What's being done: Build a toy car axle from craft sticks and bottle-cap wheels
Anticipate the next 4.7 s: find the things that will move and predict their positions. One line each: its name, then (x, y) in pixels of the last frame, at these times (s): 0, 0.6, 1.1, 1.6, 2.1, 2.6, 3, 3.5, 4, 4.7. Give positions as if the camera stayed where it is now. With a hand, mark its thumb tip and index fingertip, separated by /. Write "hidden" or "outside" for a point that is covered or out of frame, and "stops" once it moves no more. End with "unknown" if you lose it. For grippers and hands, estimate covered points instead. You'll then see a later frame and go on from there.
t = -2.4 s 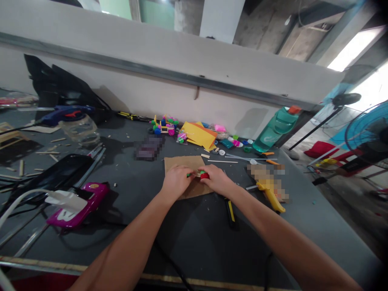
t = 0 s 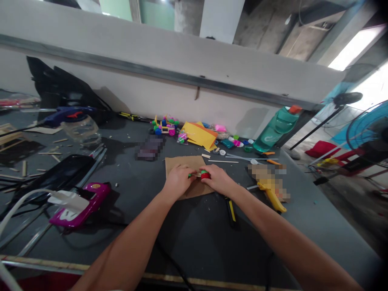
yellow hot glue gun: (269, 189) (269, 189) (270, 186) (265, 174) (228, 180) (230, 179) (233, 177) (232, 178) (232, 178) (239, 178)
red and green bottle-cap wheel: (206, 175) (214, 170) (219, 169) stops
green and blue bottle-cap wheel with stick axle: (191, 175) (191, 175) (192, 174) (190, 173) (188, 171) (189, 172) (203, 182) (206, 185) (207, 186) (195, 175)
left hand: (195, 176)/(196, 174) (196, 176)/(197, 174) (197, 175)/(197, 174) (195, 175)/(195, 173) (193, 173)/(194, 171) (193, 173)/(196, 171) (211, 184)/(213, 180) (216, 189)/(218, 180) (217, 188)/(219, 186) (205, 174)/(206, 174)
right hand: (202, 181)/(198, 170) (216, 171)/(211, 161) (263, 192)/(275, 190) (260, 176)/(250, 177) (226, 178)/(217, 186) (229, 177)/(221, 183) (220, 181)/(221, 180) (218, 184)/(220, 183) (218, 184)/(221, 183) (227, 177)/(223, 182)

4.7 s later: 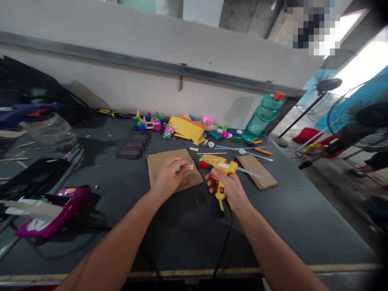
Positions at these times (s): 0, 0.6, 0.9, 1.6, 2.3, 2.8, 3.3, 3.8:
green and blue bottle-cap wheel with stick axle: (180, 170) (175, 166) stops
left hand: (190, 168)/(191, 167) (184, 164)/(186, 163) stops
right hand: (211, 169)/(209, 174) (211, 171)/(210, 182) (211, 171)/(211, 183) (211, 171)/(213, 184) stops

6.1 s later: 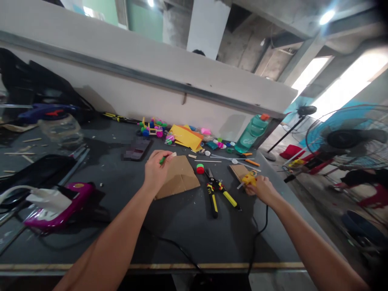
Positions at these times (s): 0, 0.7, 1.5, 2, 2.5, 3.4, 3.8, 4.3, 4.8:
red and green bottle-cap wheel: (200, 169) (200, 169) (200, 169) (199, 169) (197, 173) (193, 176) stops
green and blue bottle-cap wheel with stick axle: (164, 160) (162, 158) (165, 160) (168, 162) (178, 171) (179, 174) stops
left hand: (170, 156)/(173, 155) (169, 155)/(172, 153) (172, 157)/(174, 156) (175, 158)/(177, 158) (185, 169)/(187, 168) (185, 174)/(186, 174) stops
right hand: (250, 186)/(256, 183) (205, 202)/(198, 214) unknown

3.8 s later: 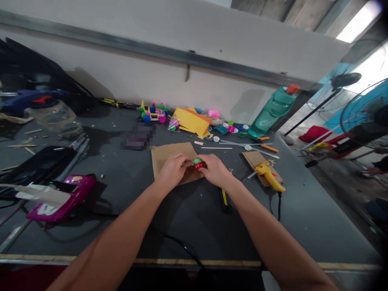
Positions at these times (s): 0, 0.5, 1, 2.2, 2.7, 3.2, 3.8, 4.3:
left hand: (189, 163)/(191, 164) (189, 163)/(191, 164) (188, 163)/(190, 166) (178, 170)/(188, 158) (178, 167)/(188, 157) (179, 165)/(186, 157) stops
right hand: (201, 169)/(194, 159) (200, 168)/(193, 160) (199, 168)/(193, 160) (195, 171)/(192, 158) (191, 165)/(188, 163) (192, 162)/(190, 163) stops

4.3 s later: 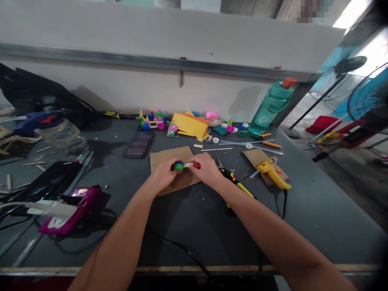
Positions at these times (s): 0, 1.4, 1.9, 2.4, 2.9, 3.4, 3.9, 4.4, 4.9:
right hand: (191, 165)/(188, 166) (193, 170)/(189, 158) (193, 171)/(186, 157) (192, 171)/(184, 161) (191, 172)/(185, 164) stops

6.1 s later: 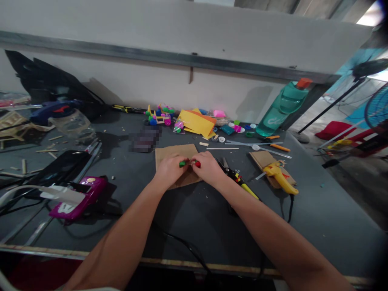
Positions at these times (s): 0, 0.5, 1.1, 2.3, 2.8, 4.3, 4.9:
right hand: (194, 164)/(191, 164) (196, 167)/(192, 158) (196, 167)/(191, 154) (196, 167)/(190, 155) (196, 167)/(190, 157) (194, 165)/(192, 163) (193, 164)/(192, 164)

